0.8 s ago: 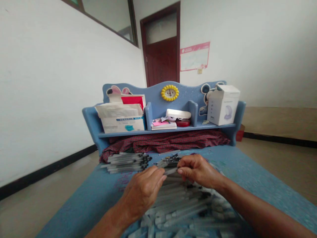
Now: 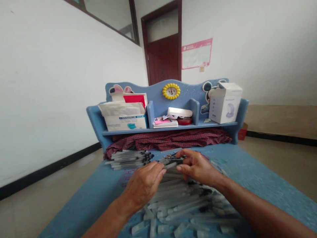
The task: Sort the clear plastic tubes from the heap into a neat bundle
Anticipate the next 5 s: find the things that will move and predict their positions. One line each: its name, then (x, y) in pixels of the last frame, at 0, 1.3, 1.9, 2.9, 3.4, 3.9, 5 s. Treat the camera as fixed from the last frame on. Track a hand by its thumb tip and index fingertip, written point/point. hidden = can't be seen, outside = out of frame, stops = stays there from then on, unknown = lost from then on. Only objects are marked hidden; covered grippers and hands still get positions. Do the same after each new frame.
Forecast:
clear plastic tube: (170, 165) (168, 166) (169, 166) (161, 162) (181, 175) (199, 163) hidden
left hand: (164, 171)/(165, 173) (162, 170)/(163, 175) (162, 171)/(163, 176) (162, 157)/(163, 157) (180, 186)/(181, 193) (203, 182)/(204, 192) (133, 187)/(133, 192)
right hand: (175, 166)/(176, 163) (179, 163)/(179, 163) (179, 161)/(181, 168) (164, 190)/(173, 198) (186, 157)/(189, 167) (193, 143)/(192, 153) (140, 173)/(146, 168)

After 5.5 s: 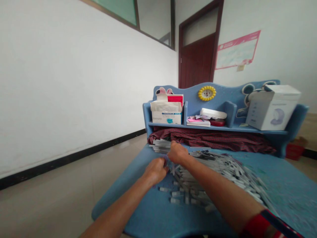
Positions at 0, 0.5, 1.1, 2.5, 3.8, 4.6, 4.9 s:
left hand: (166, 169)/(166, 168) (159, 169)/(159, 171) (157, 167)/(156, 170) (193, 154)/(195, 156) (192, 156)/(193, 158) (192, 156)/(192, 158) (195, 159)/(195, 161)

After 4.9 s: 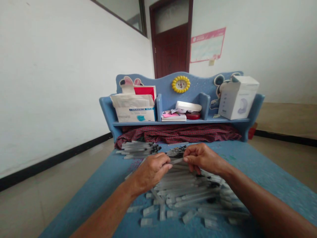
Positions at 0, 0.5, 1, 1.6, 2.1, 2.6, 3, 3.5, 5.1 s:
clear plastic tube: (176, 161) (170, 158) (173, 159) (175, 157) (178, 165) (179, 162) (180, 160) (181, 157) (135, 185)
left hand: (170, 165)/(171, 168) (166, 160)/(165, 167) (168, 162)/(168, 167) (165, 163)/(168, 162) (171, 165)/(167, 176) (133, 217)/(127, 222) (139, 181)/(138, 182) (163, 166)/(161, 171) (196, 231)/(194, 234)
right hand: (182, 160)/(186, 162) (199, 163)/(198, 162) (196, 160)/(196, 162) (188, 153)/(190, 158) (187, 168)/(190, 172) (223, 180)/(235, 193) (184, 162)/(190, 167) (173, 146)/(175, 153) (197, 227)/(198, 231)

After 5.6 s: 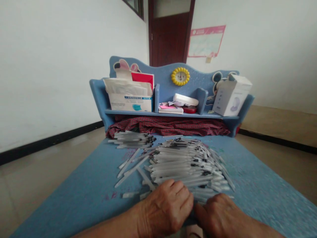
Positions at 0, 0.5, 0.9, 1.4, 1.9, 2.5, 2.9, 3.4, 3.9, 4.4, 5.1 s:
left hand: (188, 207)/(189, 206) (172, 174)/(175, 173) (144, 144)/(146, 143) (130, 144)/(135, 142) (142, 138)/(145, 137) (170, 152)/(174, 146) (169, 152)/(171, 153) (169, 151)/(170, 153) (168, 151)/(169, 152) stops

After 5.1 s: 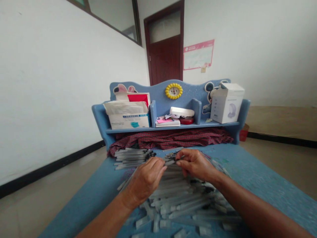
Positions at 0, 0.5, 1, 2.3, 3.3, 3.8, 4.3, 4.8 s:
clear plastic tube: (170, 163) (169, 162) (167, 160) (170, 159) (177, 198) (136, 195) hidden hidden
left hand: (164, 167)/(166, 168) (164, 167)/(164, 169) (159, 165)/(161, 166) (158, 164)/(160, 164) (165, 203)/(157, 217) (135, 198)/(136, 202) (127, 189)/(127, 194) (132, 165)/(135, 163)
right hand: (177, 163)/(178, 163) (180, 160)/(178, 159) (182, 157)/(183, 161) (182, 152)/(187, 160) (193, 199)/(204, 206) (185, 163)/(191, 167) (177, 158)/(182, 163) (184, 156)/(190, 163)

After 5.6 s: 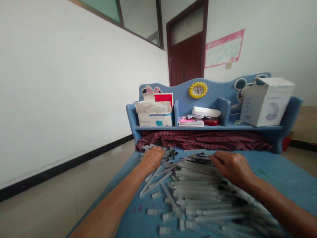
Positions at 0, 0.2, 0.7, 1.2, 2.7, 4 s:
left hand: (160, 156)/(161, 158) (165, 155)/(165, 157) (189, 171)/(191, 174) (187, 165)/(188, 163) (189, 167)/(188, 168) (188, 167)/(188, 170)
right hand: (211, 157)/(216, 165) (211, 156)/(215, 164) (205, 165)/(212, 177) (205, 163)/(208, 168) stops

